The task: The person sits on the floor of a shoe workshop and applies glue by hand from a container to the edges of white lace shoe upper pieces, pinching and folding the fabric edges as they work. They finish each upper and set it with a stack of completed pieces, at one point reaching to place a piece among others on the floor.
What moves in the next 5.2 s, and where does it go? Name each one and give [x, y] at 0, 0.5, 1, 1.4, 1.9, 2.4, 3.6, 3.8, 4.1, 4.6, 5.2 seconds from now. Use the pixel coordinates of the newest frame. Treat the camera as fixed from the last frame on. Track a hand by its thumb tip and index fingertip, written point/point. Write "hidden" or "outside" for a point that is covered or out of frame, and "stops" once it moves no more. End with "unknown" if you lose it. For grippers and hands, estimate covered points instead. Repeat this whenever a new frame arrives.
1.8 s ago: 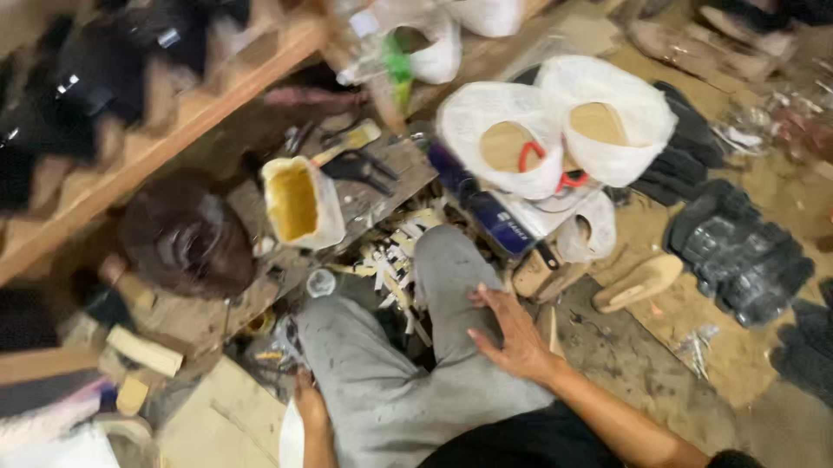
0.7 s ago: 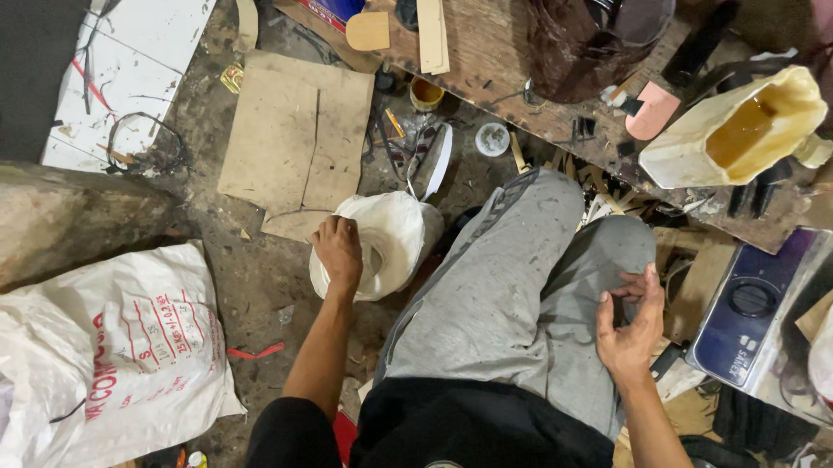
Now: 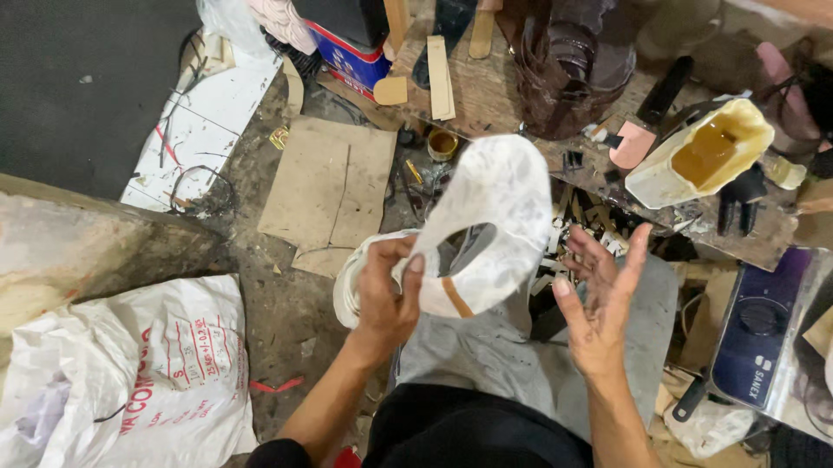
white lace shoe upper with brown heel strip: [484, 221] [583, 335] [466, 284] [458, 233] [489, 241] [513, 286] [480, 242] [505, 313] [489, 342] [532, 367] [490, 364]
left hand: [417, 260]/[407, 254] [572, 375]/[593, 337] [486, 298]/[484, 272] [507, 293]/[527, 273] [548, 311]/[572, 290] [530, 303]/[531, 277] [496, 278]/[498, 262] [503, 286]/[509, 268] [516, 299]/[531, 281] [511, 295]/[530, 279] [514, 294]/[516, 289]
right hand: [561, 281]/[644, 233] [627, 304]/[706, 230] [650, 192]/[690, 168] [683, 192]/[696, 194] [700, 388]/[620, 293] [657, 412]/[607, 315] [683, 197]/[701, 211] [704, 328]/[617, 279] [685, 392]/[590, 308] [643, 405]/[589, 319] [591, 412]/[578, 338]

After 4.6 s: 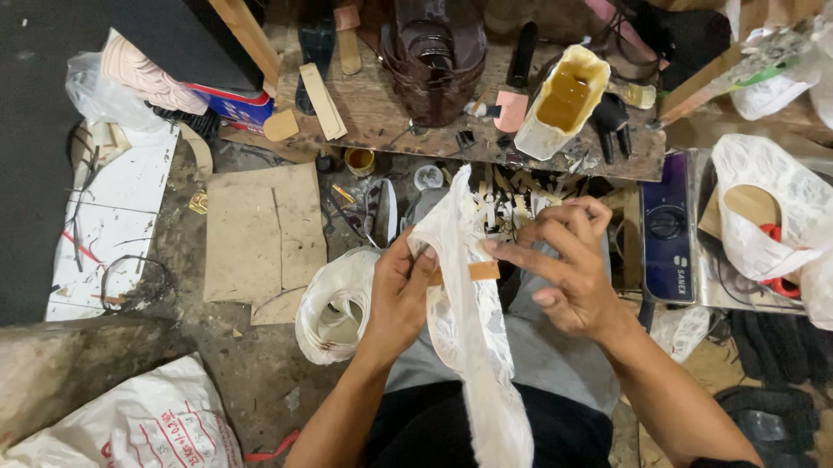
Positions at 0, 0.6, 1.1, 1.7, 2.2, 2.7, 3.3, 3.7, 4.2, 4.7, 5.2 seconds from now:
white lace shoe upper with brown heel strip: [469, 312] [431, 323] [454, 304] [468, 320] [478, 321] [470, 332] [464, 337] [468, 307] [414, 302] [428, 298] [414, 312]
left hand: [430, 255]/[442, 235] [431, 253]/[433, 249] [441, 258]/[434, 220] [453, 249]/[458, 240] [463, 263]/[475, 247] [456, 264]/[446, 234] [441, 246]/[427, 229] [451, 241]/[445, 215] [450, 259]/[457, 257] [457, 245]/[469, 243] [449, 247]/[462, 238]
right hand: [540, 298]/[490, 248] [514, 325]/[490, 269] [532, 116]/[555, 110] [574, 273]/[496, 236] [535, 311]/[500, 241] [562, 331]/[500, 273] [556, 347]/[505, 277] [492, 286]/[501, 201] [530, 123]/[565, 114] [534, 257]/[488, 213] [543, 288]/[493, 237]

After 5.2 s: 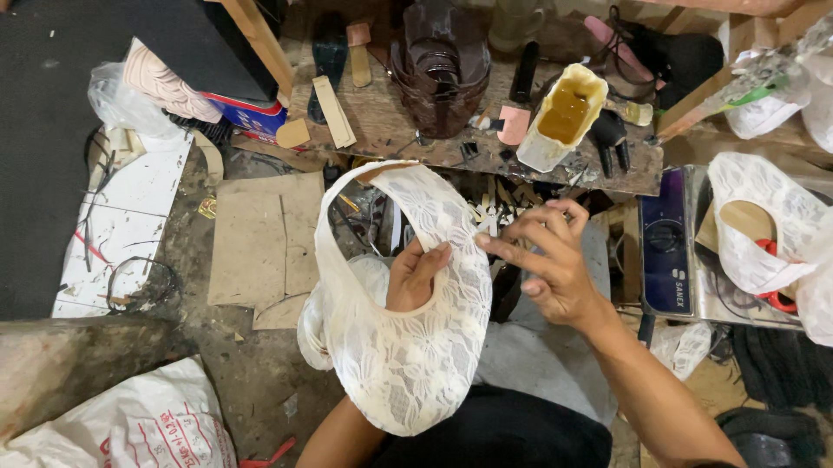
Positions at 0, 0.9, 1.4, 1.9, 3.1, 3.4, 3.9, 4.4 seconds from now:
white lace shoe upper with brown heel strip: [406, 312] [398, 310] [427, 302] [422, 307] [416, 307] [412, 304] [399, 306] [424, 278]
left hand: [442, 249]/[455, 241] [431, 268]/[445, 265] [468, 258]/[472, 234] [447, 253]/[453, 229] [457, 280]/[469, 271] [453, 274]/[465, 264] [443, 285]/[454, 258] [468, 256]/[486, 235]
right hand: [528, 286]/[483, 238] [525, 134]/[565, 136] [590, 217]/[494, 212] [607, 248]/[505, 244] [526, 256]/[488, 239] [527, 242]/[488, 243] [536, 123]/[557, 123] [621, 159]/[526, 190]

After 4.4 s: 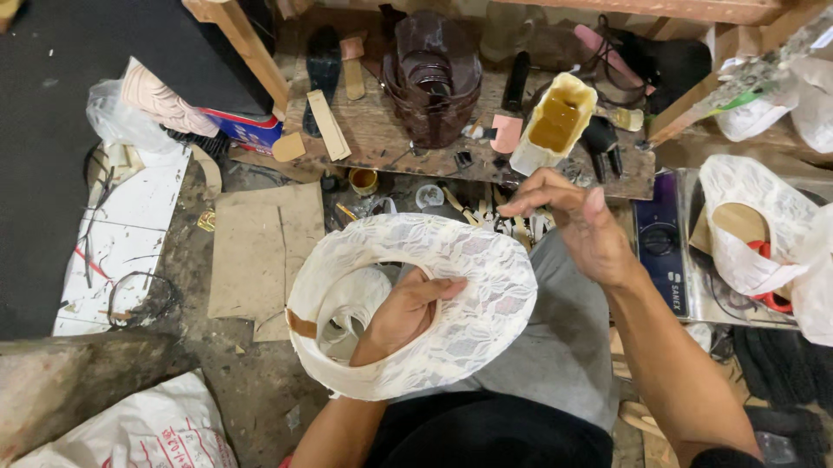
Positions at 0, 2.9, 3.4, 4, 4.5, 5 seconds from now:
white lace shoe upper with brown heel strip: [414, 306] [531, 223] [538, 197] [554, 198] [489, 176] [454, 196]
right hand: [605, 191]/[513, 216] [579, 234]/[645, 160] [557, 197]/[614, 133] [584, 196]/[643, 130] [561, 135]/[601, 70] [491, 148]/[521, 94]

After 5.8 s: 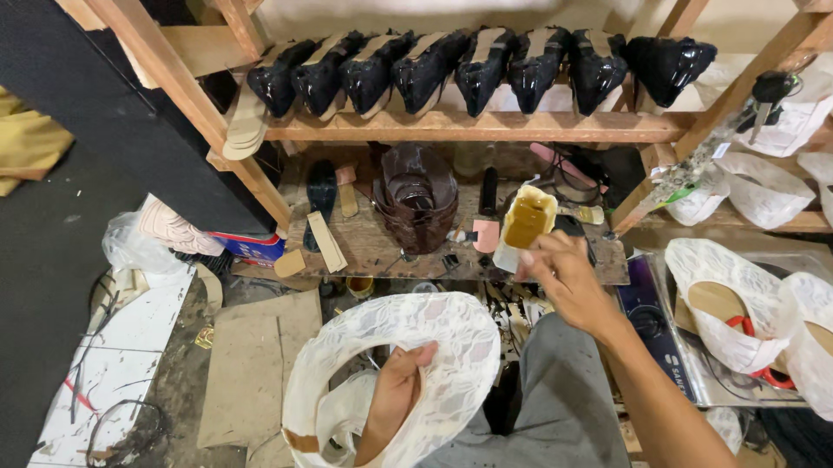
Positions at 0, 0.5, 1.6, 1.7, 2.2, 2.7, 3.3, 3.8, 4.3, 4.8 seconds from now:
white lace shoe upper with brown heel strip: [397, 374] [407, 379] [402, 380] [393, 377] [407, 390] [415, 385] [424, 384] [407, 377] [398, 390] [424, 381]
left hand: [427, 350]/[442, 325] [435, 355]/[456, 334] [421, 352]/[438, 333] [406, 343]/[425, 333] [440, 374]/[446, 367] [448, 366]/[460, 354] [458, 366]/[467, 348] [430, 345]/[438, 327] [449, 374]/[456, 351] [481, 373]/[492, 355]
right hand: [528, 260]/[519, 272] [602, 302]/[505, 322] [573, 363]/[506, 343] [561, 347]/[512, 334] [509, 253]/[533, 249] [584, 347]/[511, 326] [577, 356]/[512, 325] [565, 368]/[513, 352] [506, 257]/[536, 248] [583, 354]/[510, 324]

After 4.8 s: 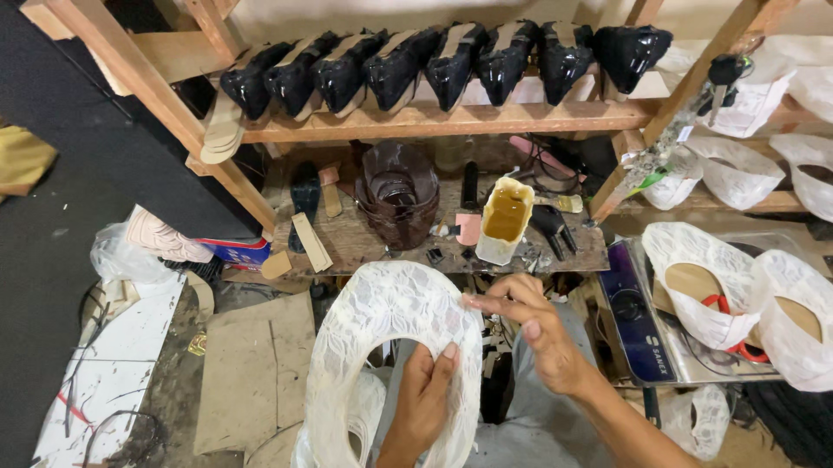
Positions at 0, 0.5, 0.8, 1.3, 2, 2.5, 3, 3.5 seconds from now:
white lace shoe upper with brown heel strip: [396, 361] [396, 356] [387, 376] [379, 352] [390, 344] [397, 354] [403, 333] [406, 332]
left hand: [451, 351]/[461, 333] [441, 352]/[437, 353] [449, 361]/[445, 317] [426, 342]/[424, 313] [439, 340]/[437, 314] [424, 335]/[417, 315] [426, 345]/[428, 318] [437, 334]/[439, 319]
right hand: [533, 320]/[471, 300] [524, 356]/[479, 334] [493, 243]/[497, 230] [507, 262]/[492, 270] [516, 356]/[468, 328] [493, 252]/[492, 240] [475, 238]/[506, 236] [535, 317]/[483, 299]

